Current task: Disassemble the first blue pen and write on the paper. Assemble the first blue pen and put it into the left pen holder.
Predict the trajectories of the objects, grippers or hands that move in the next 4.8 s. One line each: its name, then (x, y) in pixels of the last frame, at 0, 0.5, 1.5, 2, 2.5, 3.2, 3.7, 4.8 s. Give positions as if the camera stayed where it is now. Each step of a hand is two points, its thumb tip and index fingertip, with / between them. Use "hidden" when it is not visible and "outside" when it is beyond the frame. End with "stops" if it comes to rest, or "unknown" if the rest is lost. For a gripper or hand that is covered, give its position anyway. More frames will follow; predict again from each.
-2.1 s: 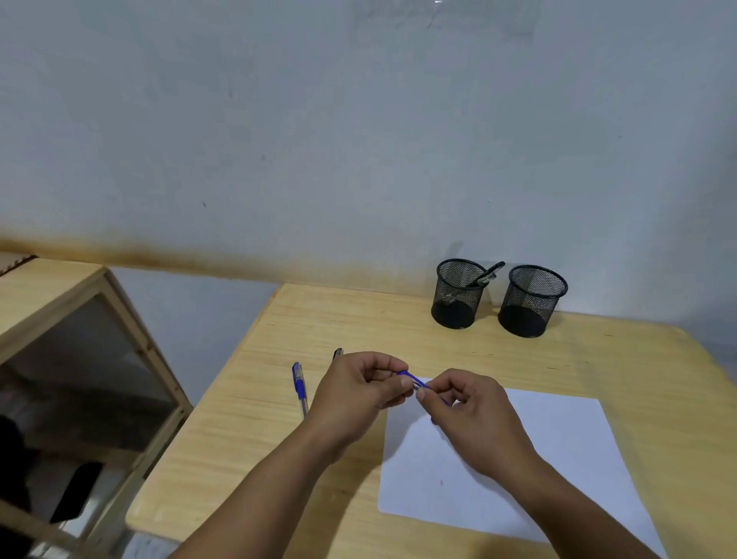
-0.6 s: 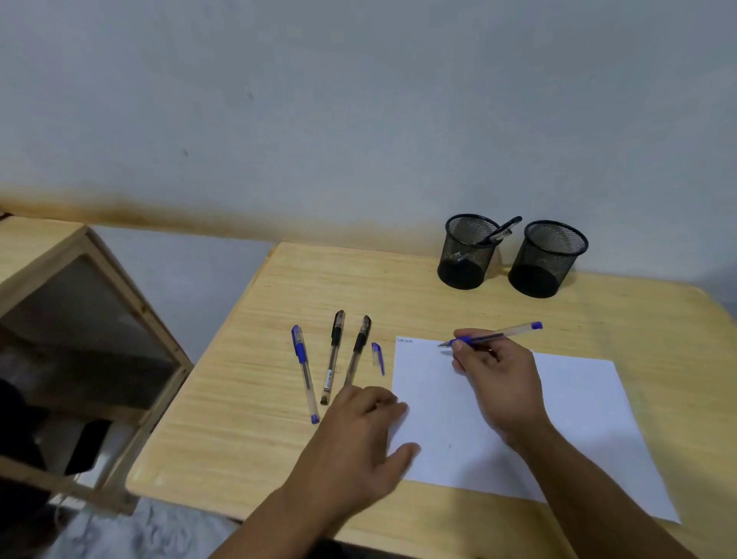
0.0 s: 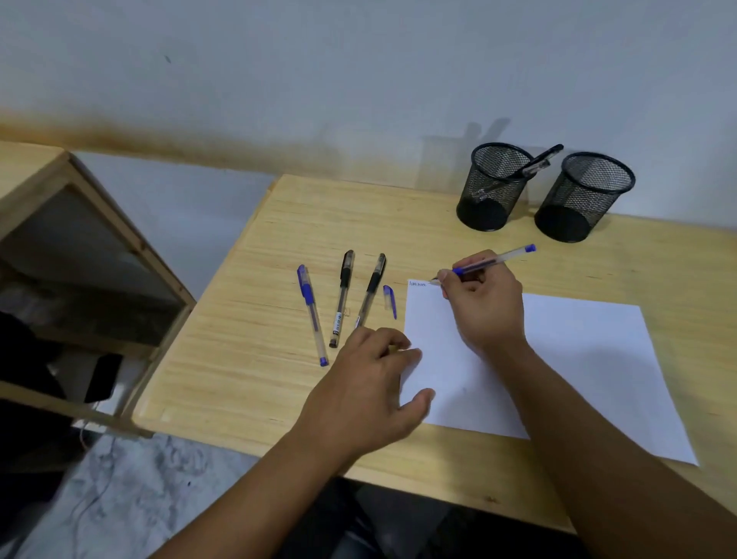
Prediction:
blue pen: (486, 264) (485, 265) (483, 265) (483, 265) (483, 265) (512, 260) (540, 305) (594, 315)
blue pen cap: (389, 301) (389, 301) (389, 301) (389, 301) (389, 301) (389, 301) (391, 295) (465, 307)
left hand: (433, 389)/(418, 347) (431, 388)/(419, 346) (431, 390)/(417, 350) (429, 390)/(417, 351) (431, 391)/(417, 351) (430, 393)/(416, 354) (402, 323)/(408, 306) (442, 309)/(456, 299)
right hand: (445, 267)/(454, 268) (442, 270)/(453, 275) (443, 272)/(455, 274) (443, 273)/(455, 275) (444, 272)/(457, 273) (470, 261)/(473, 265) (493, 304)/(490, 311) (524, 318)/(533, 313)

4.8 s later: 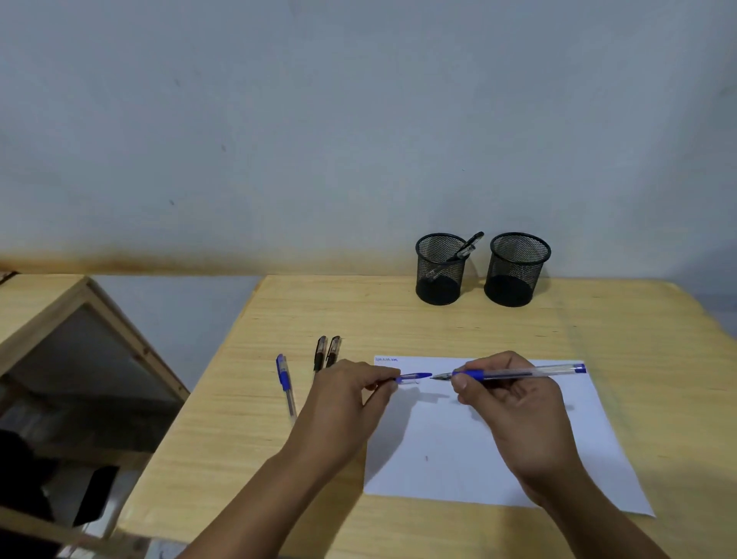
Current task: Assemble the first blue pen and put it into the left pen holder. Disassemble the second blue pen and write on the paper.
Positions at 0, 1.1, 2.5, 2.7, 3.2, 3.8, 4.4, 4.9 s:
blue pen: (510, 372) (500, 401) (449, 257) stops
blue pen cap: (412, 377) (430, 400) hidden hidden (455, 248) stops
blue pen: (289, 398) (289, 398) (289, 398) (289, 398) (289, 398) (291, 400) (355, 415) (441, 417)
blue pen cap: (282, 365) (282, 365) (282, 365) (282, 365) (282, 365) (278, 373) (317, 409) (408, 406)
left hand: (392, 381)/(403, 370) (424, 401)/(426, 394) (445, 281)/(424, 262) (445, 281)/(424, 261) (358, 311)/(362, 298) (270, 374)/(288, 367) (301, 410)/(314, 392) (394, 402)/(405, 392)
right hand: (455, 381)/(462, 376) (446, 406)/(450, 405) (461, 243)/(456, 243) (445, 251)/(452, 245) (401, 317)/(401, 312) (277, 402)/(296, 397) (365, 420)/(343, 411) (418, 415)/(409, 419)

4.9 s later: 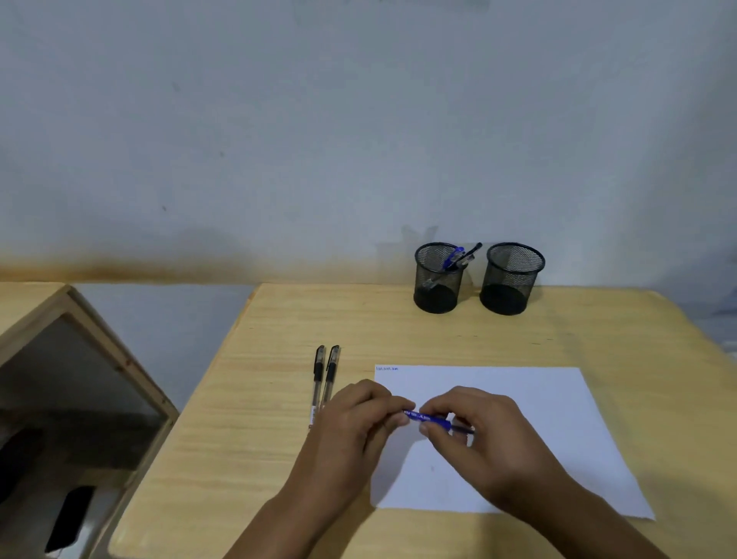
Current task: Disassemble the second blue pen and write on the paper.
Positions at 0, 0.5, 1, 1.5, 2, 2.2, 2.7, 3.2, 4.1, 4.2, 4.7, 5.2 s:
blue pen: (450, 426) (449, 428) (469, 422) (478, 436) (469, 424) (484, 405) (458, 352) (454, 352) (453, 362) stops
blue pen cap: (417, 416) (420, 414) (379, 374) (360, 382) (368, 388) stops
left hand: (404, 412)/(413, 401) (412, 407)/(424, 402) (367, 379)/(375, 367) (361, 387)/(362, 375) (390, 452)/(387, 423) (398, 471)/(390, 437) (398, 472)/(387, 433) (402, 472)/(388, 428) stops
right hand: (427, 425)/(419, 429) (421, 419)/(421, 422) (448, 415)/(449, 422) (470, 415)/(461, 401) (464, 423)/(454, 388) (457, 396)/(455, 377) (423, 361)/(425, 352) (420, 366)/(428, 365) stops

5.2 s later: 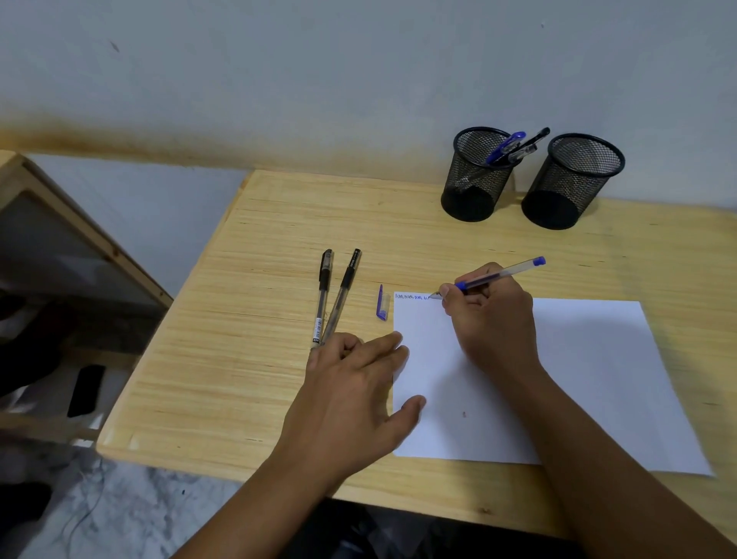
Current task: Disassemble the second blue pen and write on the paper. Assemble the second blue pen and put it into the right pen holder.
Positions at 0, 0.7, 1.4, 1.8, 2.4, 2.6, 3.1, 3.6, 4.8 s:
blue pen: (489, 278) (489, 277) (517, 274) (559, 283) (612, 358) (620, 363) (610, 352) (599, 380) (649, 160)
blue pen cap: (381, 302) (381, 302) (381, 302) (381, 302) (380, 300) (389, 299) (497, 354) (508, 369) hidden
left hand: (422, 400)/(406, 354) (423, 397)/(406, 352) (425, 399)/(408, 352) (421, 390)/(409, 348) (387, 297)/(378, 314) (394, 299)/(394, 302) (495, 362)/(504, 352) (504, 367)/(510, 365) (589, 206)/(547, 175)
right hand: (445, 284)/(456, 287) (446, 284)/(457, 284) (474, 274)/(478, 279) (509, 279)/(510, 284) (552, 359)/(555, 362) (556, 363)/(561, 368) (534, 361)/(548, 357) (519, 381)/(534, 374) (670, 155)/(662, 161)

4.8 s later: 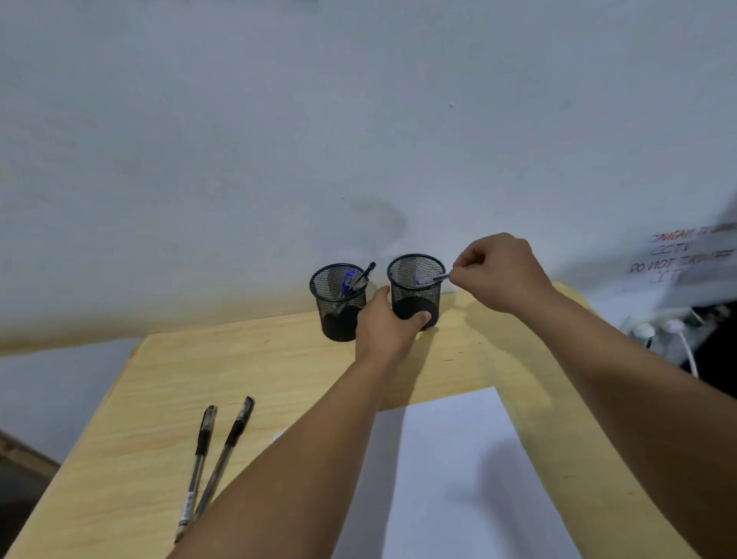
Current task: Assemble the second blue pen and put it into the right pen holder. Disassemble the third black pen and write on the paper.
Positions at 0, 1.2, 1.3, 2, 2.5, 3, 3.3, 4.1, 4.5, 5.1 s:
blue pen: (443, 277) (423, 288) stops
black pen: (195, 475) (195, 475) (189, 477) (149, 493) (160, 487) (242, 525) (248, 488) (269, 512) (296, 506) (335, 490)
black pen cap: (208, 420) (208, 420) (208, 420) (201, 421) (190, 402) (231, 445) (249, 441) (235, 467) (239, 447) (241, 463)
left hand: (428, 312)/(394, 291) (314, 385)/(310, 370) (268, 397)/(268, 383) (195, 429)/(181, 462) (194, 414)/(197, 434) (235, 436)/(242, 449) (256, 443)/(266, 443) (237, 440)/(243, 434) (246, 442)/(246, 444) outside/(287, 517)
right hand: (456, 270)/(453, 275) (352, 371)/(347, 368) (313, 397)/(307, 397) (218, 441)/(213, 453) (191, 462)/(200, 457) (253, 477)/(255, 470) (265, 458)/(265, 464) (284, 480)/(282, 503) (312, 483)/(298, 472) (347, 437)/(330, 418)

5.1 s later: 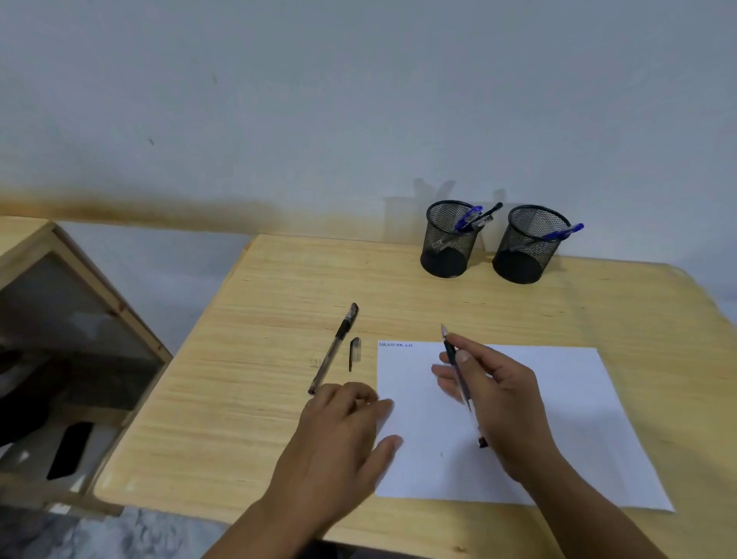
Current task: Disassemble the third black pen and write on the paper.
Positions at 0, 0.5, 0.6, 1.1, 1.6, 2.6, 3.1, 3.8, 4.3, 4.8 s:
black pen: (463, 386) (484, 332) (476, 327) (467, 325) (465, 328) (467, 326) (467, 327) (471, 326) (509, 320) (520, 368)
left hand: (398, 436)/(393, 405) (397, 436)/(392, 405) (395, 437)/(391, 405) (395, 438)/(389, 405) (395, 437)/(389, 405) (396, 436)/(390, 404) (396, 436)/(390, 403) (395, 438)/(390, 404) (400, 437)/(395, 403) (356, 343)/(370, 332)
right hand: (461, 352)/(449, 332) (450, 332)/(443, 328) (442, 330)/(438, 325) (427, 335)/(435, 336) (426, 335)/(435, 338) (428, 336)/(438, 338) (429, 335)/(439, 337) (431, 335)/(442, 338) (463, 322)/(466, 320) (468, 378)/(473, 374)

